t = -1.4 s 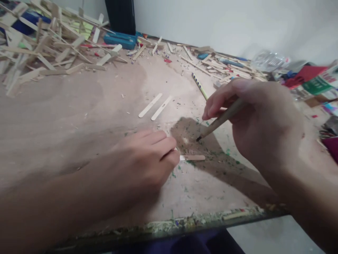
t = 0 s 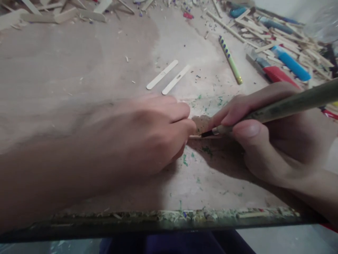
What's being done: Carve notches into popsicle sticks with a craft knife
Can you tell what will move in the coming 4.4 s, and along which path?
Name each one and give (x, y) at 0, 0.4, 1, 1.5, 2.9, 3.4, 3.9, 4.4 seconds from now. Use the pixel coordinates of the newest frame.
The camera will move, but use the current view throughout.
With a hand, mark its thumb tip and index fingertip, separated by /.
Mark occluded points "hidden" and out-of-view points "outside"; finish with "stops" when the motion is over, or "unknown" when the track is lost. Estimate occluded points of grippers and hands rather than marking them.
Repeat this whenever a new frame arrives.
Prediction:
craft knife with olive-green handle: (267, 114) (272, 115) (280, 116) (282, 115) (279, 127) (290, 113) (267, 125) (250, 134)
wooden popsicle stick: (196, 137) (197, 137) (196, 137) (198, 137) (192, 137) (192, 143) (191, 142) (189, 143)
left hand: (181, 131)/(176, 141) (177, 130)/(173, 143) (175, 134)/(168, 150) (168, 132)/(172, 149) (177, 134)/(172, 150) (188, 138)/(190, 135) (193, 153)/(192, 128) (196, 154)/(196, 123)

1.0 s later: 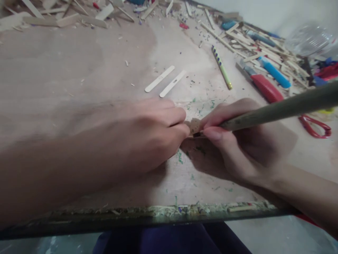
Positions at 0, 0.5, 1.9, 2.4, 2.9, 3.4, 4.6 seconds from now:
craft knife with olive-green handle: (259, 117) (260, 116) (259, 127) (267, 115) (250, 126) (237, 133) (236, 134)
wooden popsicle stick: (191, 136) (193, 137) (187, 137) (187, 142) (187, 141) (185, 142) (184, 143)
left hand: (172, 133)/(164, 149) (165, 132)/(169, 148) (173, 134)/(168, 149) (183, 137)/(185, 134) (188, 151)/(187, 129) (191, 152)/(191, 124) (189, 157)/(190, 124)
right hand: (199, 128)/(205, 132) (199, 131)/(202, 136) (213, 146)/(209, 134) (234, 118)/(236, 126) unknown

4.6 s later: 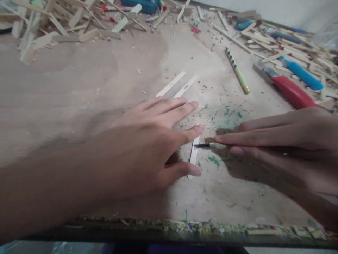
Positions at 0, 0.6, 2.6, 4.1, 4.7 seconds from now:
craft knife with olive-green handle: (256, 147) (257, 147) (266, 144) (252, 161) (253, 159)
left hand: (199, 168)/(200, 132) (199, 165)/(201, 129) (183, 149)/(173, 156) (179, 142)/(170, 163) (178, 140)/(168, 162)
right hand: (235, 147)/(205, 143) (242, 142)/(210, 142) (236, 145)/(215, 143) (248, 151)/(210, 162) (253, 152)/(211, 153)

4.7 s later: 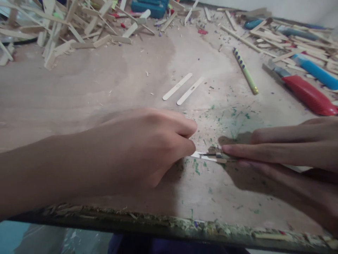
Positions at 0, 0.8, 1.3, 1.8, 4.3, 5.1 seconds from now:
craft knife with olive-green handle: (261, 162) (260, 162) (260, 161) (258, 161) (266, 171) (266, 171)
left hand: (185, 141)/(174, 162) (184, 142)/(165, 166) (184, 145)/(167, 164) (181, 143)/(170, 164) (161, 151)/(165, 164) (159, 153)/(164, 164)
right hand: (262, 155)/(217, 154) (254, 158)/(219, 154) (264, 191)/(244, 157) (261, 158)/(220, 149) (257, 165)/(227, 164) (258, 169)/(228, 169)

